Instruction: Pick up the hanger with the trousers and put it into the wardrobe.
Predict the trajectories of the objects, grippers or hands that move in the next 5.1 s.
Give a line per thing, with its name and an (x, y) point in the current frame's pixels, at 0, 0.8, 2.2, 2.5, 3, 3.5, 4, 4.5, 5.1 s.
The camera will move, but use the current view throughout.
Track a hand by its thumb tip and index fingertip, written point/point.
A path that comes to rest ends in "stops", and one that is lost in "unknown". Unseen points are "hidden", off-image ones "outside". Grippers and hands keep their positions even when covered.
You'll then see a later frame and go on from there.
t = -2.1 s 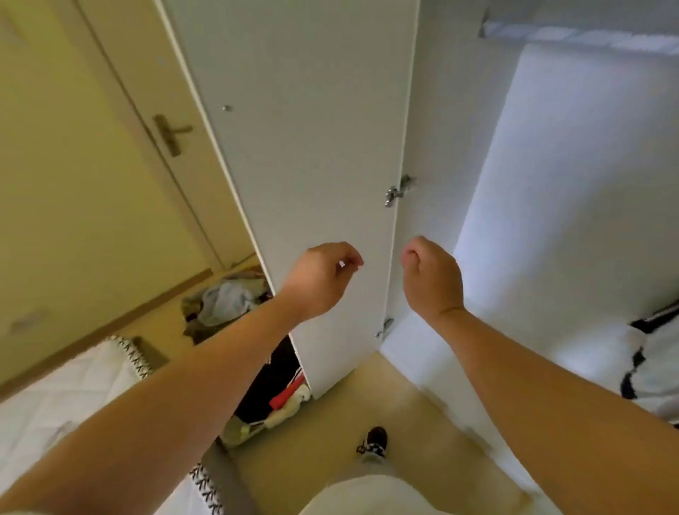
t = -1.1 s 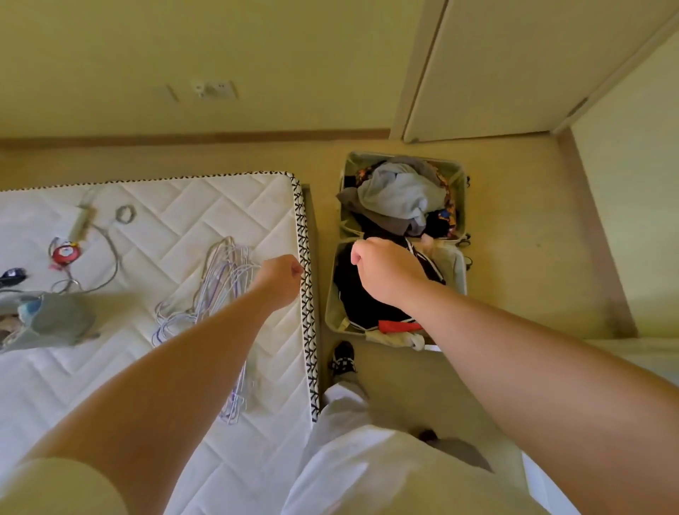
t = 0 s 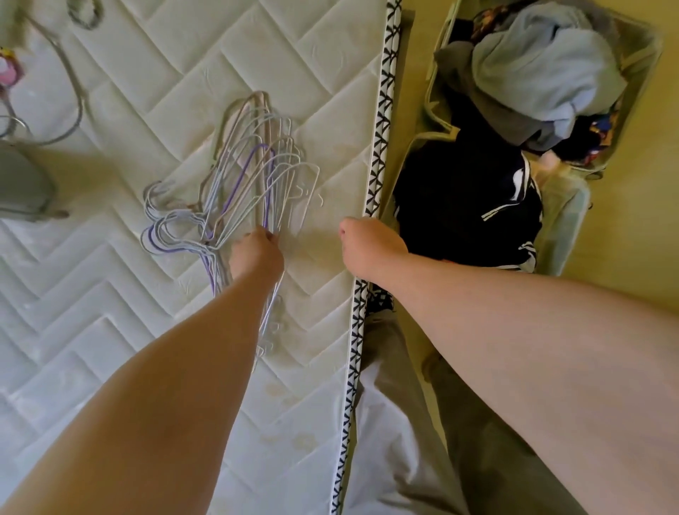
white wire hanger: (271, 218) (274, 236) (195, 159) (205, 155) (209, 132) (284, 117) (422, 113) (499, 126) (492, 155)
left hand: (269, 236)/(270, 241) (238, 247)/(240, 238) (146, 170)/(132, 159) (169, 183)/(135, 141) (193, 182)/(146, 116) (187, 233)/(154, 190) (441, 157)/(434, 130) (481, 192)/(481, 169) (469, 203)/(468, 191)
right hand: (360, 242)/(347, 237) (332, 255)/(320, 237) (319, 264)/(305, 241) (280, 263)/(298, 236) (270, 284)/(303, 203) (300, 235)/(338, 188) (383, 215)/(411, 179) (493, 254)/(502, 236) (498, 243)/(501, 233)

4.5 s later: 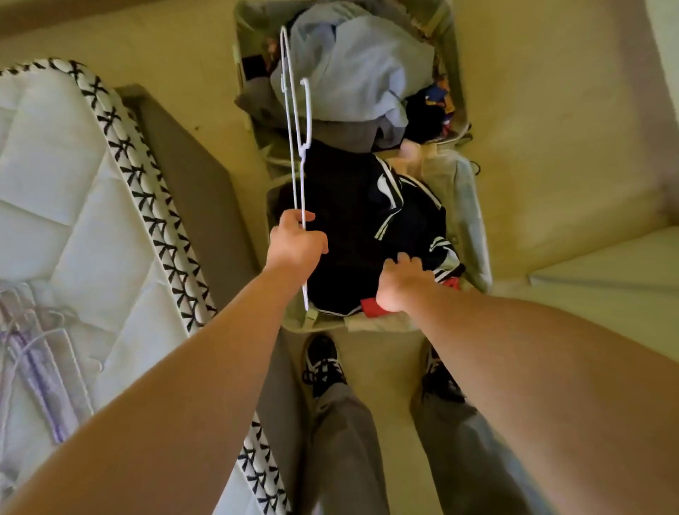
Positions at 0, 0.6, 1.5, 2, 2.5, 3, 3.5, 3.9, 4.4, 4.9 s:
white wire hanger: (298, 165) (331, 185) hidden hidden hidden hidden hidden hidden hidden hidden
navy trousers with white stripes: (366, 223) (366, 223) outside hidden hidden hidden hidden hidden hidden hidden
left hand: (322, 245)/(313, 215) (337, 246)/(331, 232) unknown
right hand: (388, 294)/(391, 264) (406, 258)/(405, 243) unknown

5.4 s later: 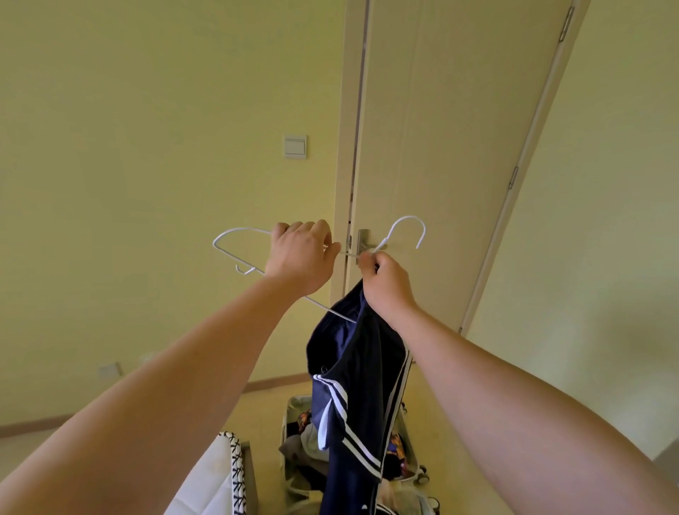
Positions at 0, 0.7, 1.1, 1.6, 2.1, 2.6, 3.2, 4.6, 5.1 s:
white wire hanger: (342, 274) (353, 255) (386, 256) (389, 269) (389, 273) (397, 263) (365, 264) (347, 281) (345, 286)
navy trousers with white stripes: (359, 388) (379, 387) (364, 374) (349, 369) (355, 366) (362, 355) (350, 357) (339, 367) (322, 367)
left hand: (336, 241)/(325, 243) (353, 336)/(352, 329) (306, 312)/(312, 311) (281, 295)/(277, 288) (276, 288)/(273, 281) (297, 269)/(311, 257) (337, 285)/(339, 276) (312, 278)/(308, 287) (313, 293)/(323, 294)
right hand: (367, 251)/(362, 270) (392, 224)/(384, 236) (413, 240)/(406, 260) (425, 264)/(419, 283) (424, 268)/(416, 287) (399, 251)/(402, 269) (365, 241)/(379, 258) (386, 289)/(387, 294) (392, 298)/(387, 294)

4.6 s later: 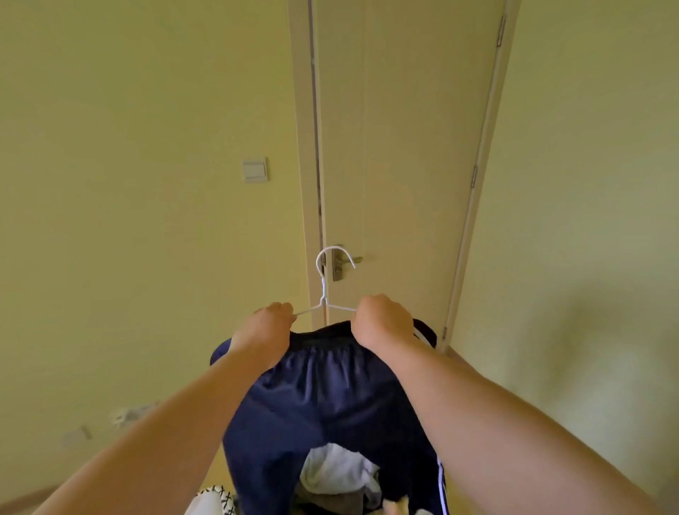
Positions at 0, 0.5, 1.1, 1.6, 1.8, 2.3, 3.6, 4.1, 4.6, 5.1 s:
white wire hanger: (324, 312) (320, 319) (430, 406) hidden hidden hidden hidden hidden hidden hidden
navy trousers with white stripes: (327, 409) (307, 413) outside hidden hidden hidden hidden hidden hidden hidden
left hand: (286, 314)/(283, 324) (288, 333)/(299, 333) (474, 408)/(425, 427) unknown
right hand: (366, 315)/(368, 319) (373, 325)/(367, 321) (436, 354)/(419, 346) outside unknown

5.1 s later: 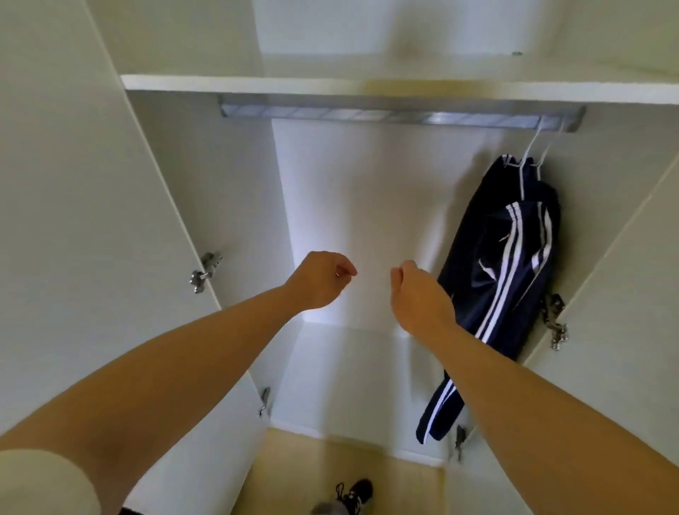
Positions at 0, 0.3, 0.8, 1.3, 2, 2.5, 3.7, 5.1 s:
left hand: (343, 277)/(353, 280) (162, 394)/(177, 392) outside outside outside outside outside outside
right hand: (397, 268)/(401, 281) (218, 352)/(235, 368) outside outside outside outside outside outside

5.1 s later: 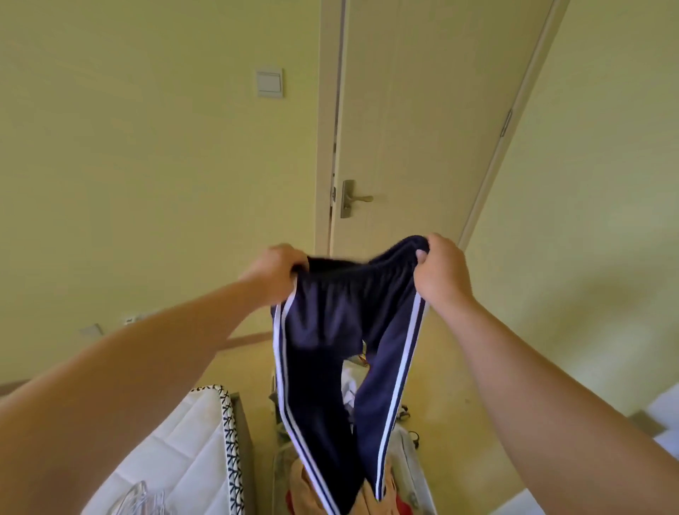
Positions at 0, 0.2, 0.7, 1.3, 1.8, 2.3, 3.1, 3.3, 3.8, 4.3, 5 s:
navy trousers with white stripes: (345, 345) (342, 355) (314, 355) (221, 461) outside outside (201, 500) (225, 462) (279, 392) (317, 365) (337, 352)
notched pale wire hanger: outside outside outside outside outside outside outside (42, 450) (251, 233) (263, 209) (223, 225)
left hand: (289, 272)/(305, 274) (279, 266)/(297, 272) (247, 313)/(256, 298) (130, 420)/(170, 423) outside outside outside outside/(31, 509) (236, 292)/(212, 315) (202, 262)/(209, 279) (116, 284)/(116, 284)
right hand: (423, 251)/(422, 255) (417, 260)/(418, 267) (348, 272)/(351, 280) (174, 420)/(190, 401) (143, 497)/(148, 474) outside/(144, 496) (165, 467)/(171, 445) (185, 415)/(190, 390) (243, 323)/(255, 303) (308, 262)/(305, 250) (344, 245)/(347, 233)

